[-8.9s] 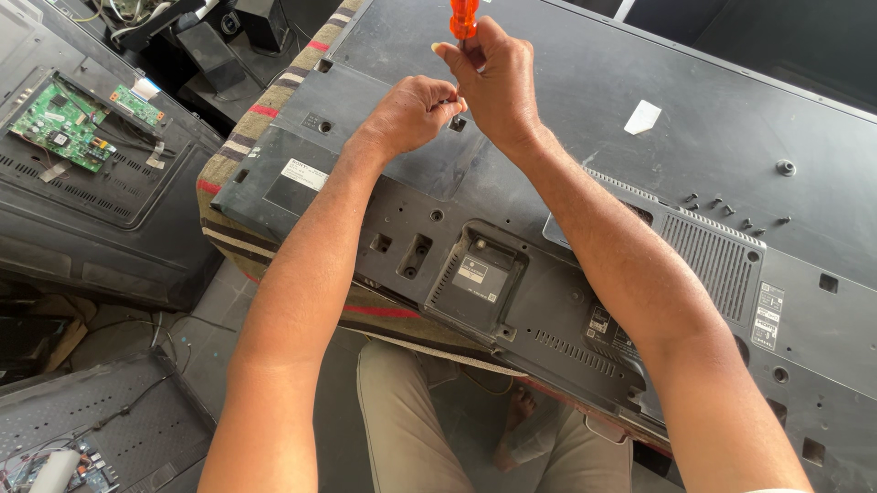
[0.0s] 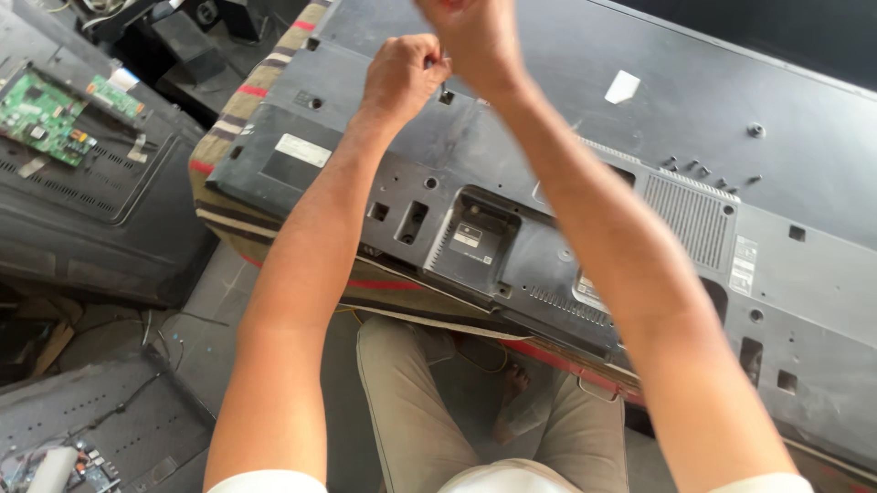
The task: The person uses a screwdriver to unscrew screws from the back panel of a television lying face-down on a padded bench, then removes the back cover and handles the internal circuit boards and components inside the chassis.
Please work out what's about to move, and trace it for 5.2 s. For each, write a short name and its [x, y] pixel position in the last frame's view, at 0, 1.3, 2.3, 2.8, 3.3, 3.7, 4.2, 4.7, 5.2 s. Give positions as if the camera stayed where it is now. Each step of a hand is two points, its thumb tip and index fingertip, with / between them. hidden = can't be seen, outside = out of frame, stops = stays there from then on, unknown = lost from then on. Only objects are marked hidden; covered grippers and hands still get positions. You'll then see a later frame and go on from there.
orange-handled screwdriver: [447, 16] [445, 37] [472, 31] [588, 27] [646, 51] [696, 71] [670, 90] [659, 90] [667, 93]
left hand: [456, 61]/[437, 67] [451, 69]/[445, 73] [460, 86]/[447, 88] [507, 91]/[501, 90] [559, 54]/[556, 77] [620, 146]/[610, 153] [621, 162]/[602, 164] [626, 155]/[583, 166] [633, 156]/[580, 169]

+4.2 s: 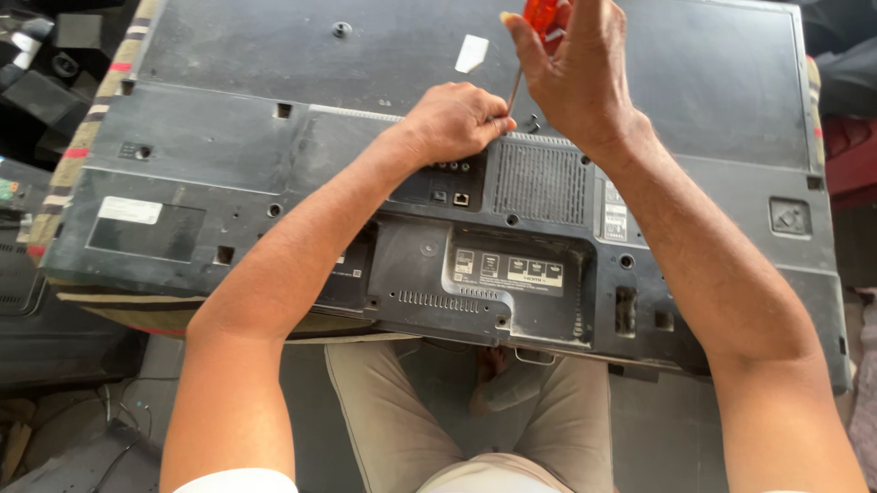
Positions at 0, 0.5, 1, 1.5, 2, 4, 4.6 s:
left hand: [512, 124]/[497, 129] [517, 115]/[483, 135] [523, 114]/[480, 139] [524, 111]/[481, 140] [525, 110]/[480, 137] [529, 115]/[492, 137] [521, 122]/[483, 141]
right hand: [510, 20]/outside [497, 30]/outside [514, 26]/[541, 1] stops

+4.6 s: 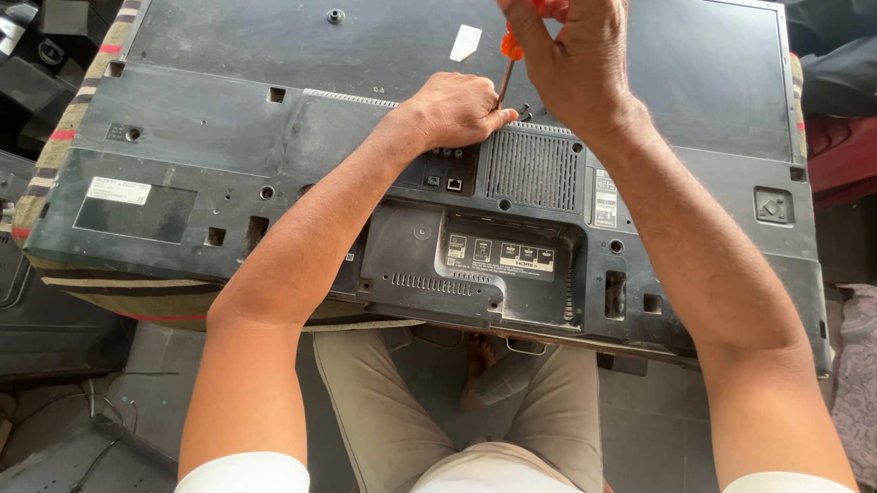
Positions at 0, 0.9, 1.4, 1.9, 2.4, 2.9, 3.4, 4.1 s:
orange-handled screwdriver: [514, 44] [519, 41] [527, 37] [532, 33] [517, 36] [517, 34] [528, 37] [550, 50]
left hand: [514, 115]/[476, 134] [516, 110]/[476, 130] [523, 107]/[487, 122] [522, 108]/[485, 130] [516, 117]/[482, 128] [518, 118]/[486, 122] [521, 113]/[495, 124] [527, 108]/[493, 129]
right hand: outside outside outside outside/[553, 3] outside/[527, 13] outside/[525, 1] outside/[540, 9] [594, 1]/outside

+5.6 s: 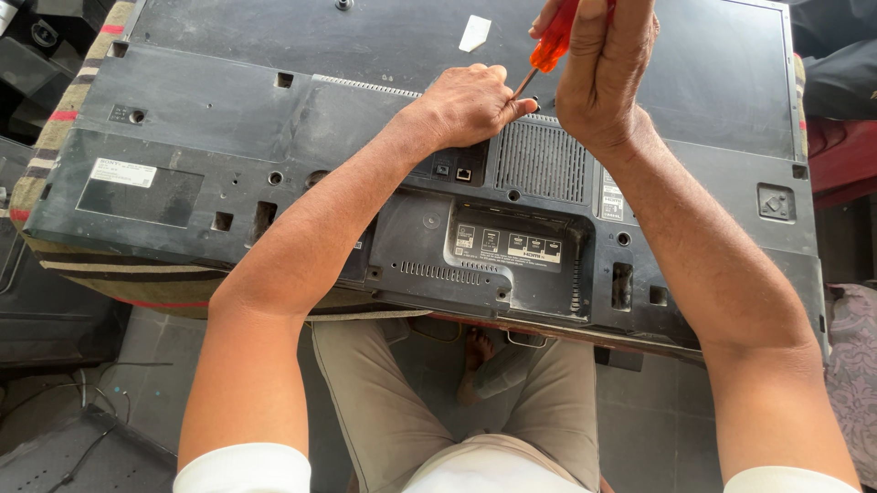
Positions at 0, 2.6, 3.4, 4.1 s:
orange-handled screwdriver: [551, 45] [539, 34] [545, 32] [538, 27]
right hand: [591, 1]/outside outside outside/[582, 12] outside/[556, 8]

